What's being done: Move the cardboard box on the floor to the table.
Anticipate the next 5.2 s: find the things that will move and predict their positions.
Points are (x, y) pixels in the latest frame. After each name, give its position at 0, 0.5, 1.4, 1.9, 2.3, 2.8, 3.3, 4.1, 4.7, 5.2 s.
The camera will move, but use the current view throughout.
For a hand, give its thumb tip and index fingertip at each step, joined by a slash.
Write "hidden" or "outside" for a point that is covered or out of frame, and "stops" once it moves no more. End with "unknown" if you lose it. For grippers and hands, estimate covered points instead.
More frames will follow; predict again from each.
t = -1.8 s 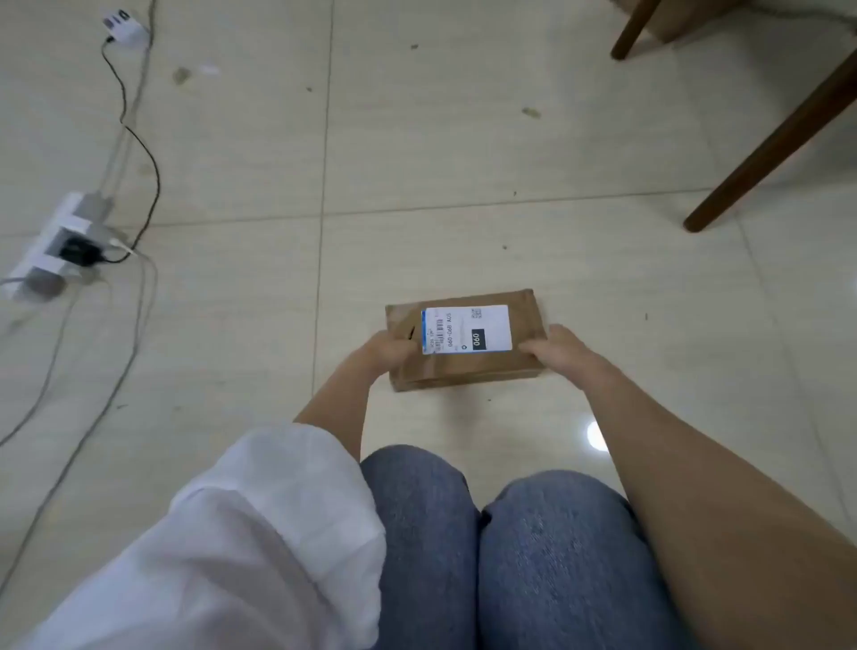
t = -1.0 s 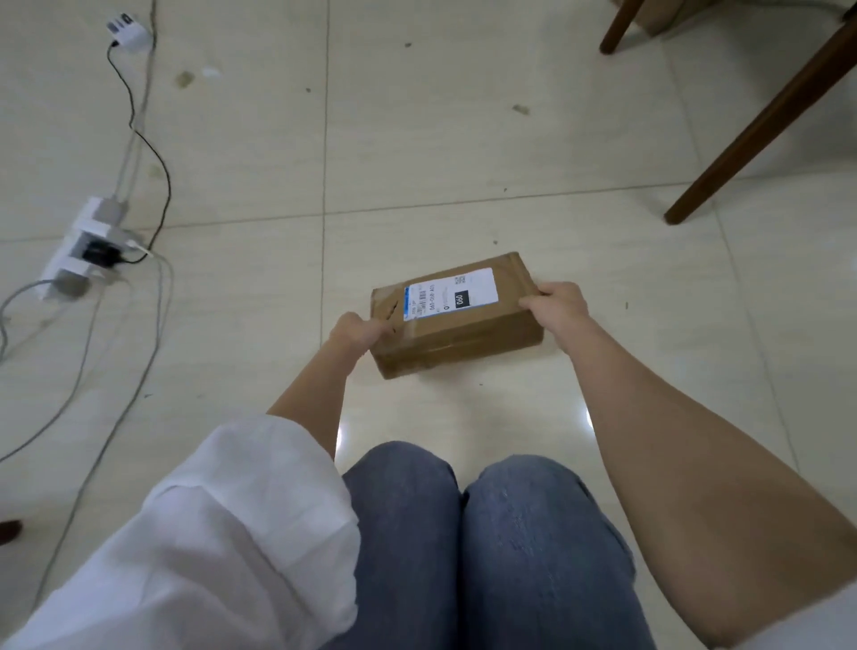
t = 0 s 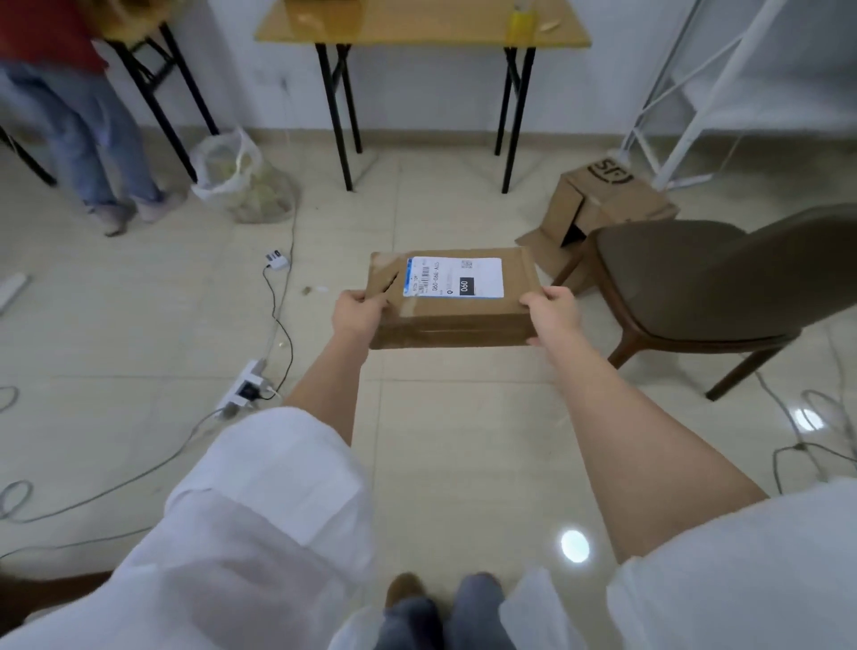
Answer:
taped cardboard box with blue-edged label: (453, 296) (461, 232) (447, 117) (451, 73) (462, 44) (463, 6) outside outside outside outside
left hand: (385, 298)/(376, 294) (393, 227)/(385, 223) (392, 98)/(391, 100) (402, 55)/(402, 58) (420, 24)/(419, 27) outside outside outside outside outside
right hand: (525, 295)/(538, 286) (523, 224)/(528, 216) (488, 96)/(494, 104) (491, 51)/(498, 57) (501, 21)/(507, 28) outside outside outside outside outside

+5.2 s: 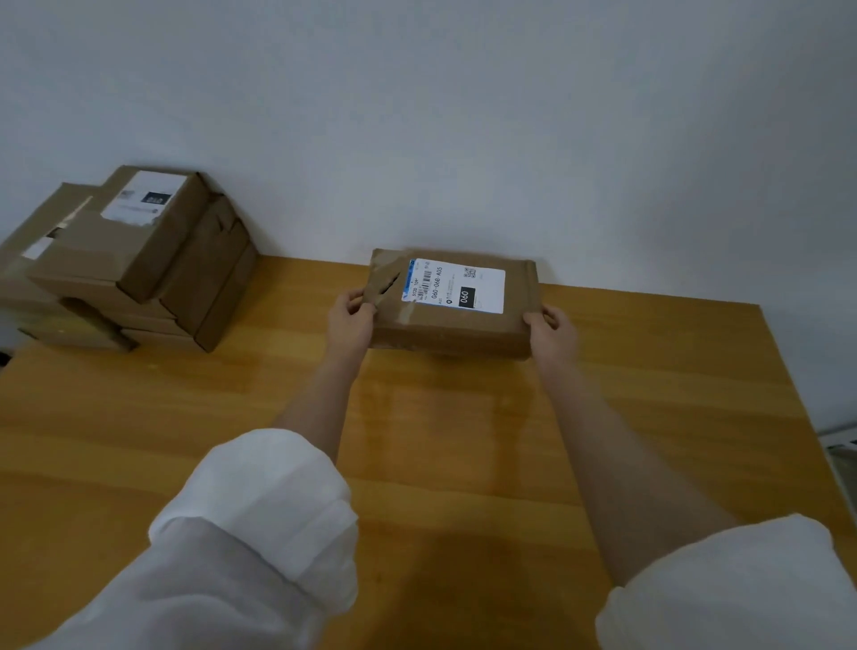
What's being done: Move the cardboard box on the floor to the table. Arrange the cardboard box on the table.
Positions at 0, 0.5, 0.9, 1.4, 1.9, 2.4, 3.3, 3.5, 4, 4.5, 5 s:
taped cardboard box with blue-edged label: (451, 303) (476, 312) (560, 313) (572, 301) stops
small cardboard box with pen mark: (123, 232) (123, 232) (123, 232) (123, 232) (123, 232) (116, 222) (198, 276) (222, 290) (275, 306) (353, 285) (349, 259)
left hand: (369, 306)/(369, 291) (408, 319)/(396, 307) (501, 322)/(483, 303) (488, 316)/(449, 299) (237, 263)/(209, 236) (143, 273)/(40, 242) (128, 339)/(219, 331) (207, 342)/(238, 329) (269, 327)/(283, 320) (326, 329)/(312, 311) (366, 320)/(364, 299)
right hand: (531, 312)/(541, 302) (548, 331)/(560, 331) (636, 339)/(645, 338) (620, 354)/(622, 353) (407, 308)/(405, 307) (230, 294)/(241, 294) (254, 263)/(291, 266) (258, 270)/(330, 265) (339, 311)/(368, 317) (384, 300)/(408, 313) (400, 301)/(417, 306)

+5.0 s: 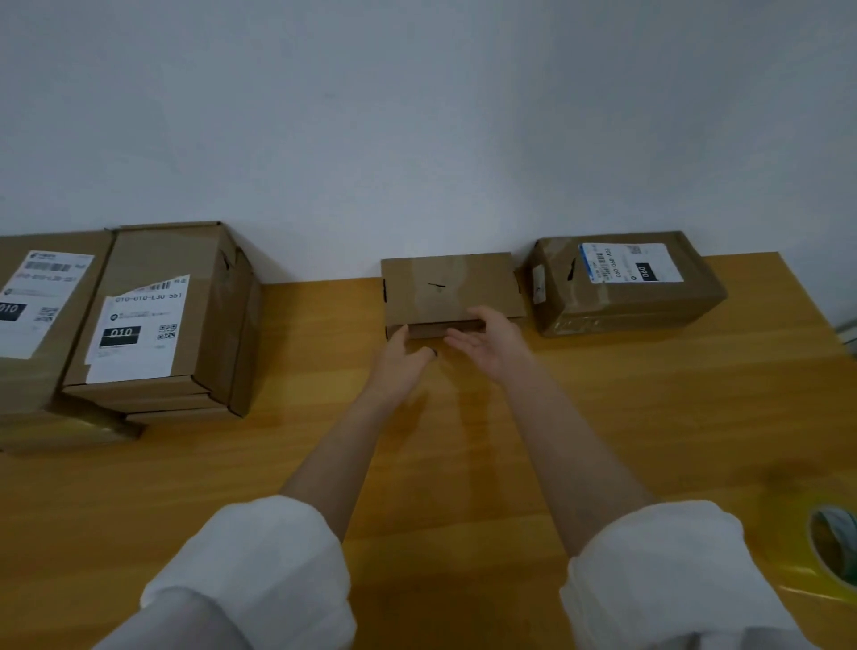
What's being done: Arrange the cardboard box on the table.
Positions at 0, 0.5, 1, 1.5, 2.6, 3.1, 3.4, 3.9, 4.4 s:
small cardboard box with pen mark: (451, 292) (472, 297) stops
flat cardboard box with torn label: (158, 312) (158, 312) (158, 312) (158, 312) (148, 311) (160, 312) (176, 286) (355, 322) (392, 331)
left hand: (434, 348)/(416, 321) (422, 341)/(390, 316) (351, 309)/(317, 267) (222, 390)/(139, 331) (206, 375)/(153, 340) (210, 361)/(71, 341) (218, 338)/(86, 305) (281, 405)/(315, 335) (346, 384)/(360, 349)
right hand: (461, 317)/(471, 317) (549, 336)/(562, 334) (494, 325)/(498, 313) (372, 316)/(368, 315) (402, 385)/(384, 379) (403, 384)/(384, 375) (376, 357)/(364, 354) (373, 271)/(399, 243) (402, 310)/(419, 280)

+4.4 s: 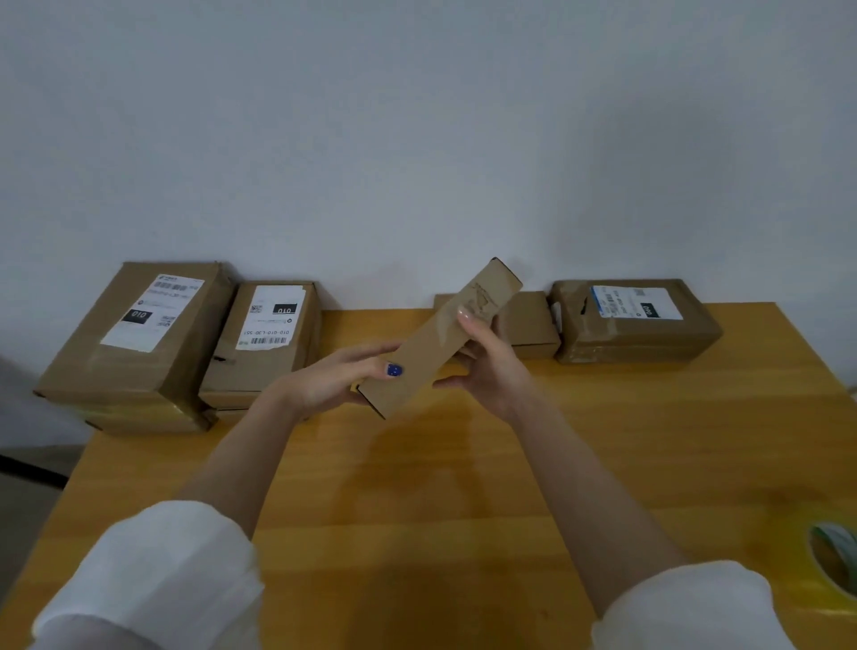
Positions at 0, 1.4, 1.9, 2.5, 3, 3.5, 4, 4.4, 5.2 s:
flat cardboard box with torn label: (439, 338) (502, 364) (380, 317) (381, 300) (379, 294) stops
small cardboard box with ragged white label: (262, 338) (262, 338) (262, 338) (262, 338) (262, 338) (262, 338) (259, 335) (281, 344) (452, 387)
left hand: (405, 371)/(415, 349) (456, 377)/(463, 339) (337, 327)/(327, 284) (343, 304)/(308, 267) (334, 307)/(305, 282) (290, 378)/(233, 357) (253, 388)/(192, 376) (250, 381)/(226, 376) (394, 406)/(375, 392)
right hand: (451, 317)/(460, 303) (555, 345)/(564, 344) (422, 330)/(435, 297) (420, 314)/(435, 285) (433, 300)/(451, 275) (381, 356)/(380, 344) (270, 374)/(280, 365) (324, 357)/(332, 344) (494, 400)/(517, 383)

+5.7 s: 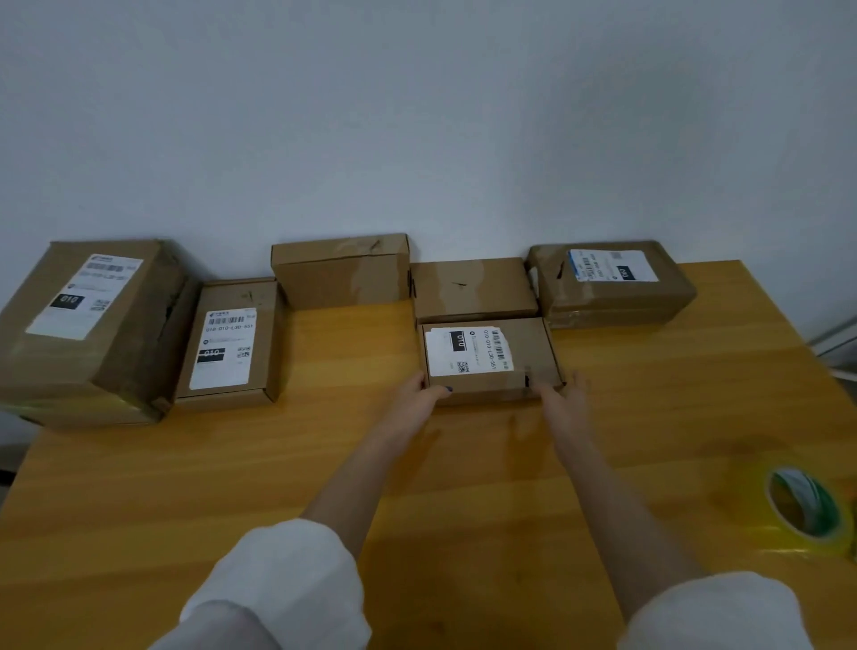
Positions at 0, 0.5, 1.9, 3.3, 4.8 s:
flat cardboard box with white barcode label: (232, 342) (232, 342) (279, 422) (373, 434) (318, 365)
left hand: (446, 390)/(446, 375) (331, 379)/(306, 351) (324, 437)/(292, 431) (344, 363)/(318, 360) (128, 327)/outside
right hand: (534, 384)/(563, 370) (554, 373)/(563, 356) (381, 458)/(385, 406) (445, 469)/(433, 426) (326, 338)/(352, 315)

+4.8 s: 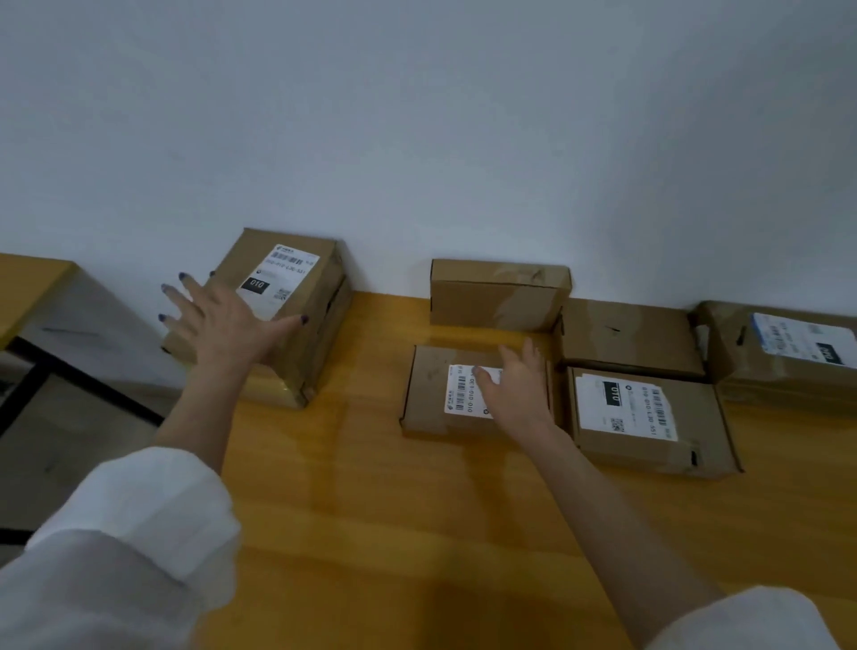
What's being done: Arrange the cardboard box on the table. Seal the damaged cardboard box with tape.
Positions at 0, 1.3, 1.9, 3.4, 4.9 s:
large cardboard box with split seam: (265, 311) (317, 376) (293, 365) outside outside
left hand: (302, 319)/(206, 279) (243, 381)/(255, 390) (174, 441)/(211, 474) (579, 578)/(567, 558) outside
right hand: (477, 364)/(502, 343) (344, 413)/(380, 405) (326, 421)/(353, 399) outside outside

